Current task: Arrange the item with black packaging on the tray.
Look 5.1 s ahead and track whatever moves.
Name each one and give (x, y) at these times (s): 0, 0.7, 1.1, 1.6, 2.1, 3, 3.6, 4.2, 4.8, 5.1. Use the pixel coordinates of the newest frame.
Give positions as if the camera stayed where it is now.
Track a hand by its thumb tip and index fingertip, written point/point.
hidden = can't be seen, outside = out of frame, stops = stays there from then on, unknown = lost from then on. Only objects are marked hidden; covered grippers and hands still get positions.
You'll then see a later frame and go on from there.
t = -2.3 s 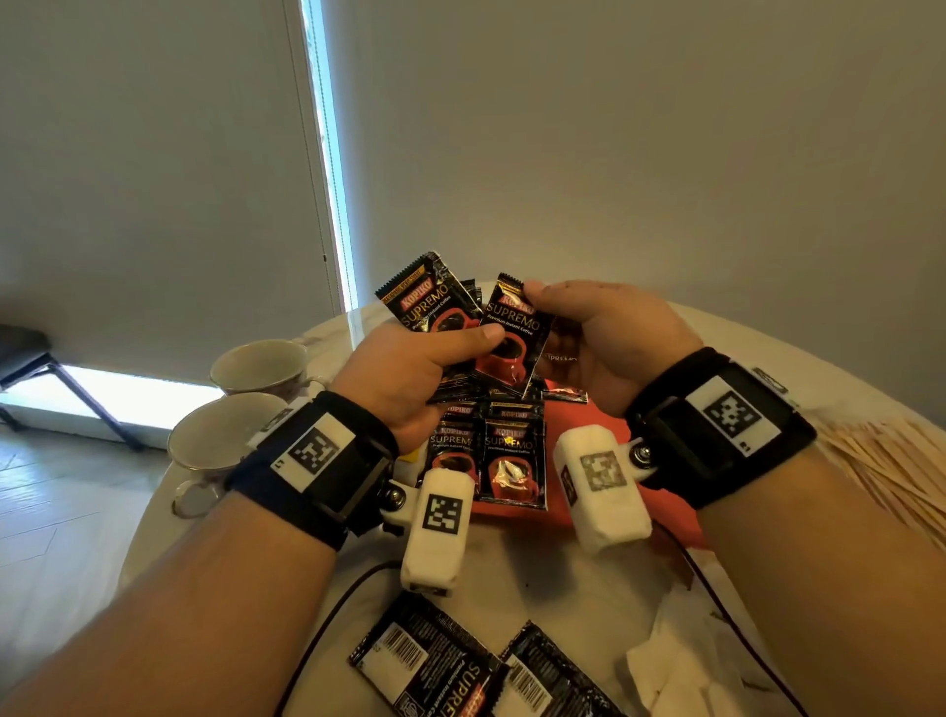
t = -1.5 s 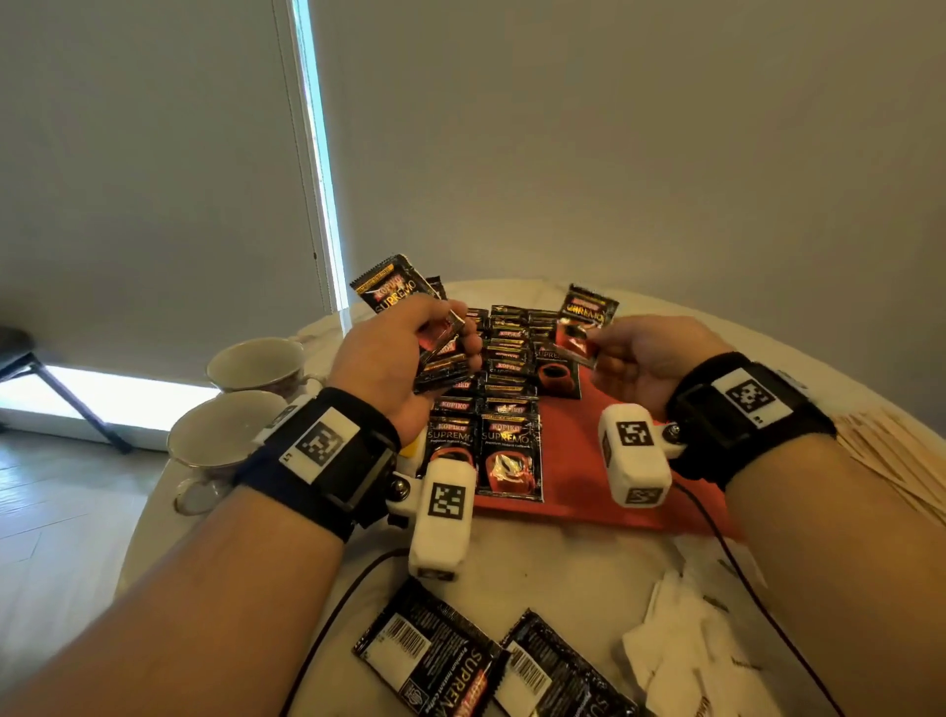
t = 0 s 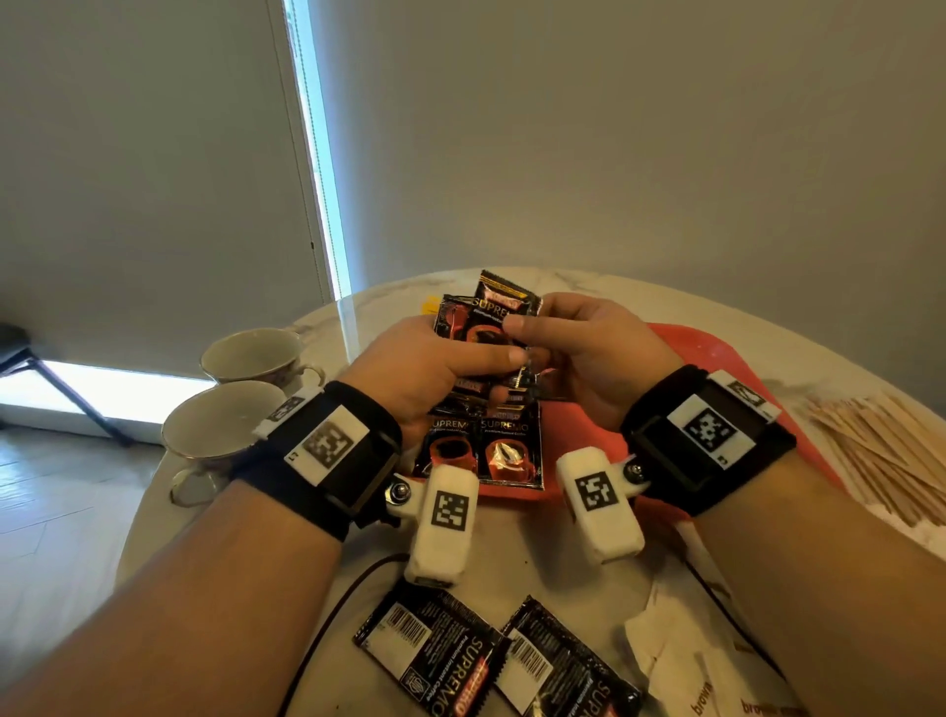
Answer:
black coffee sachet: (500, 312) (501, 298) (573, 333) (563, 387) (565, 389) (565, 389) (565, 389) (565, 389) hidden hidden
black coffee sachet: hidden hidden hidden hidden hidden (504, 318) (550, 320) (581, 358) (561, 409) (563, 415)
bunch of black coffee sachets: (460, 334) (438, 311) (438, 330) (437, 331) (437, 330) (444, 330) (462, 323) (441, 330) (458, 333) (456, 334)
left hand: (522, 361)/(515, 339) (490, 325)/(485, 314) (465, 311)/(469, 313) (463, 313)/(469, 314) (464, 313)/(471, 313) (488, 341)/(480, 319) (507, 345)/(508, 324) (451, 323)/(452, 308) (472, 328)/(465, 313) (470, 326)/(466, 311)
right hand: (503, 323)/(511, 327) (518, 310)/(519, 315) (594, 339)/(593, 336) (585, 393)/(588, 391) (582, 388)/(589, 392) (533, 317)/(538, 303) (566, 264)/(569, 258) (596, 370)/(591, 369) (580, 406)/(595, 410) (588, 390)/(593, 395)

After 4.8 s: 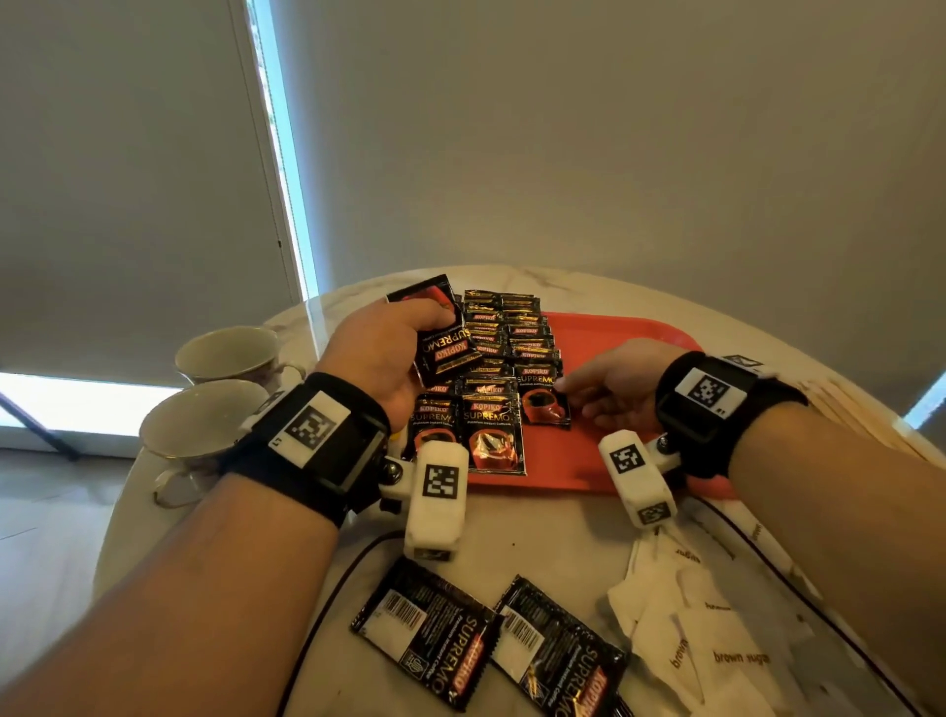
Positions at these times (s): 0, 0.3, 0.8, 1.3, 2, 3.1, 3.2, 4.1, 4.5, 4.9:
bunch of black coffee sachets: (438, 328) (436, 329) (473, 337) (525, 336) (550, 346) (549, 423) stops
black coffee sachet: (426, 631) (426, 631) (426, 631) (426, 631) (426, 631) (426, 631) (426, 631) (385, 607) (388, 602) (354, 652)
black coffee sachet: (554, 650) (554, 650) (554, 650) (554, 650) (554, 650) (554, 650) (554, 650) (495, 593) (452, 606) (436, 571)
black coffee sachet: hidden hidden hidden hidden hidden outside outside (482, 666) (453, 670) (474, 646)
left hand: (453, 323)/(444, 309) (450, 321)/(445, 307) (469, 329)/(466, 298) (495, 364)/(499, 352) (489, 308)/(479, 307) (524, 357)/(520, 360) (524, 471)/(524, 458) (413, 642)/(369, 613) (447, 584)/(406, 566) (440, 630)/(421, 533)
right hand: (557, 396)/(570, 400) (563, 380)/(568, 385) (521, 326)/(522, 334) (536, 285)/(534, 293) (559, 347)/(571, 341) (538, 444)/(544, 426) (522, 522)/(523, 490) (525, 711)/(500, 603) outside/(482, 619) (451, 693)/(461, 583)

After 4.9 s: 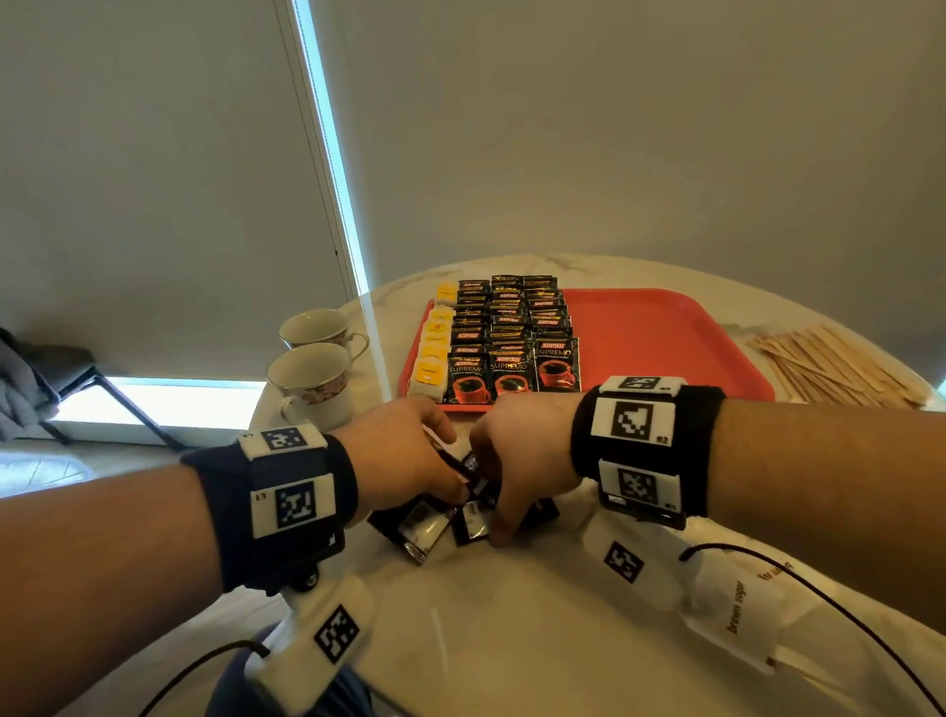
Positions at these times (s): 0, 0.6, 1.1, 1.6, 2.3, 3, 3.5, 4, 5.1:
black coffee sachet: (415, 522) (492, 358) (494, 284) (445, 294) (453, 297) (440, 297) (457, 305) (478, 301) (463, 305)
black coffee sachet: (470, 470) (495, 360) (540, 276) (478, 299) (484, 297) (482, 303) (505, 312) (531, 314) (565, 377)
black coffee sachet: (500, 517) (515, 370) (550, 304) (547, 283) (524, 322) (558, 367) (561, 381) (558, 376) hidden
left hand: (473, 499)/(458, 440) (511, 332)/(500, 308) (539, 285)/(544, 284) (483, 305)/(491, 288) (517, 303)/(516, 290) (473, 295)/(475, 297) (499, 303)/(495, 291) (519, 296)/(519, 284) (508, 311)/(506, 304)
right hand: (481, 535)/(489, 478) (499, 356)/(512, 335) (547, 289)/(565, 279) (560, 302)/(564, 276) (547, 327)/(548, 301) (580, 375)/(582, 367) (576, 370)/(582, 364) (544, 298)/(539, 297) (580, 377)/(585, 374)

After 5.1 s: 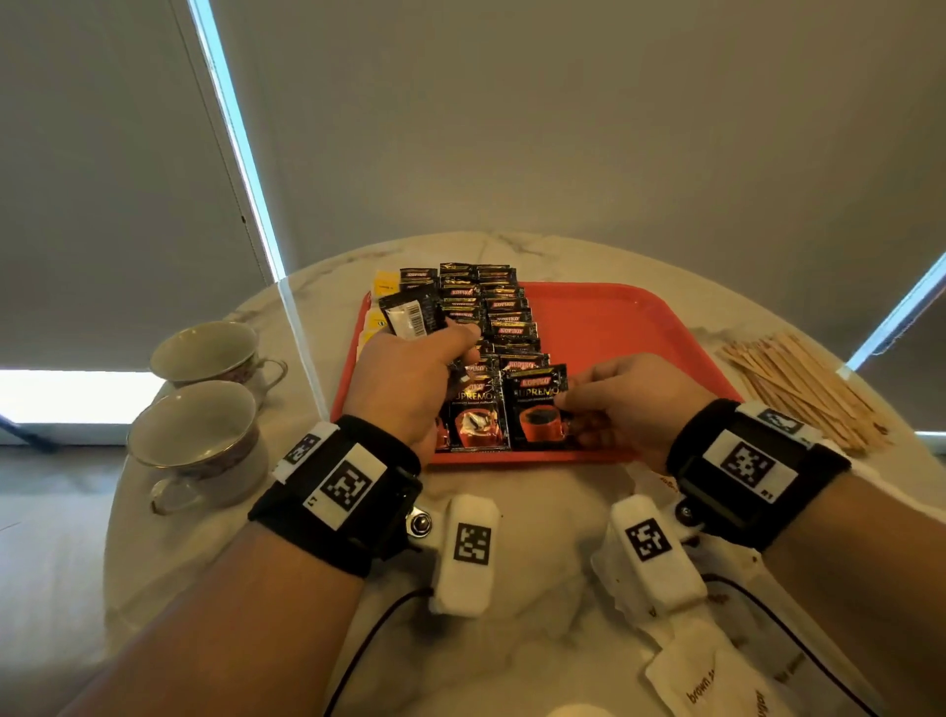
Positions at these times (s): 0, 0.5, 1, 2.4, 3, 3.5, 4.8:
black coffee sachet: (414, 321) (426, 323) (424, 327) (401, 324) (452, 323) (456, 342) (535, 409)
left hand: (473, 333)/(471, 324) (479, 335)/(475, 321) (473, 332)/(472, 316) (420, 315)/(431, 308) (465, 323)/(457, 306) (431, 352)/(403, 302) (457, 440)/(506, 403)
right hand: (556, 408)/(562, 406) (565, 351)/(561, 363) (570, 330)/(563, 351) (566, 224)/(549, 274) (470, 285)/(469, 290) (506, 352)/(499, 355) (553, 355)/(541, 366)

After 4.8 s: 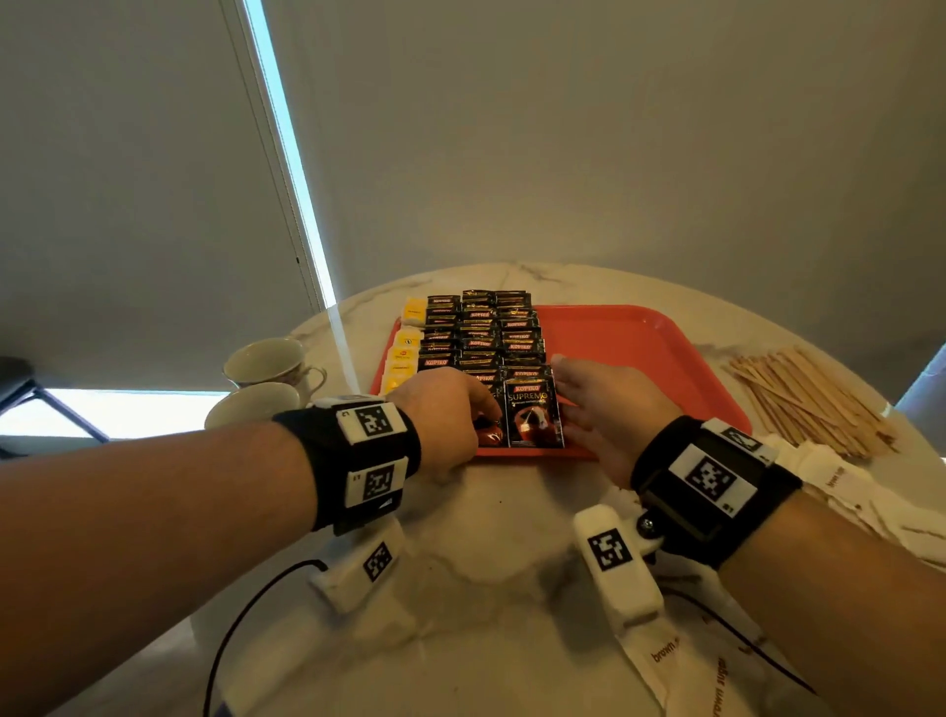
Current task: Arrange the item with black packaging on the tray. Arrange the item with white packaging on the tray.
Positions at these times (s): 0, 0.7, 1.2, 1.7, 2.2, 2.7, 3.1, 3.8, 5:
pile of white sugar packets: (739, 606) (739, 606) (739, 606) (739, 606) (739, 606) (739, 606) (735, 565) (636, 581) (606, 579)
left hand: (461, 436)/(507, 406) (464, 423)/(500, 398) (462, 432)/(496, 409) (468, 435)/(487, 413) (508, 432)/(505, 417) (710, 668)/(707, 513) (712, 690)/(717, 535) (658, 618)/(636, 465) (643, 671)/(639, 492)
right hand: (548, 364)/(539, 374) (555, 308)/(553, 339) (550, 270)/(555, 302) (544, 253)/(540, 293) (555, 276)/(555, 302) (744, 462)/(733, 434) (844, 579)/(761, 486) (732, 462)/(702, 449) (643, 535)/(645, 473)

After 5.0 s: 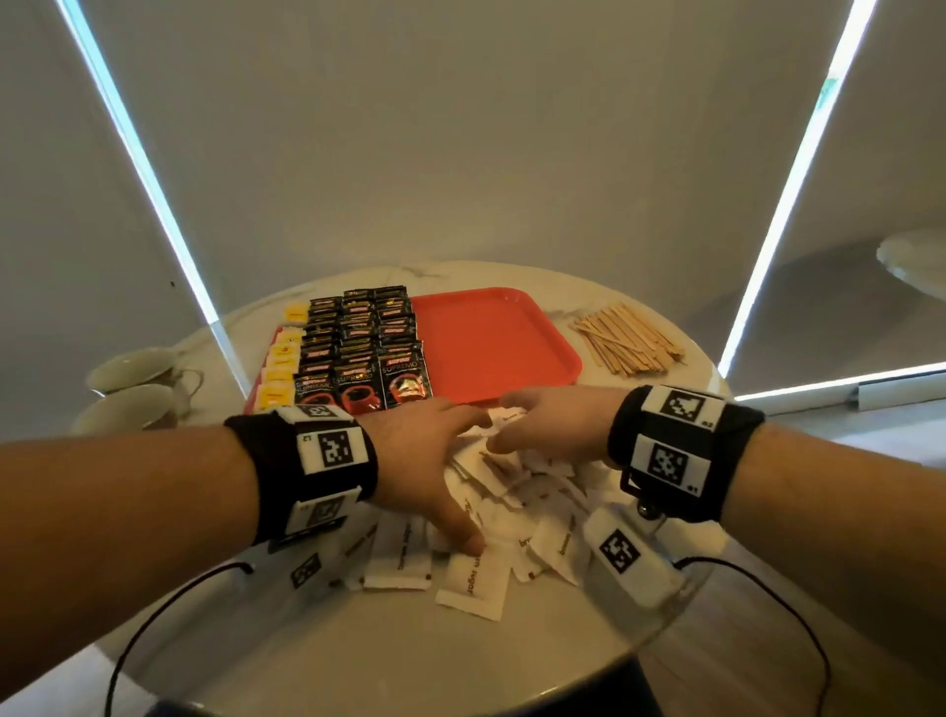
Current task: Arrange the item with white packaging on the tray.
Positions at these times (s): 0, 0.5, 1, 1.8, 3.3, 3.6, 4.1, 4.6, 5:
pile of white sugar packets: (488, 510) (439, 549) stops
handful of white sugar packets: hidden hidden hidden (433, 467) (385, 316) (376, 298) (355, 303) (344, 290) (347, 291)
left hand: (488, 542)/(490, 422) (455, 454)/(434, 433) (391, 432)/(368, 451) (369, 402)/(364, 420) (367, 326)/(403, 299) (366, 263)/(395, 277) (359, 294)/(356, 282) (347, 290)/(348, 280) (356, 297)/(346, 285)
right hand: (484, 445)/(494, 406) (442, 446)/(451, 449) (472, 426)/(482, 424) (437, 494)/(423, 464) (385, 329)/(367, 317) (361, 315)/(358, 300) (361, 309)/(348, 274) (352, 301)/(357, 286) (353, 280)/(357, 284)

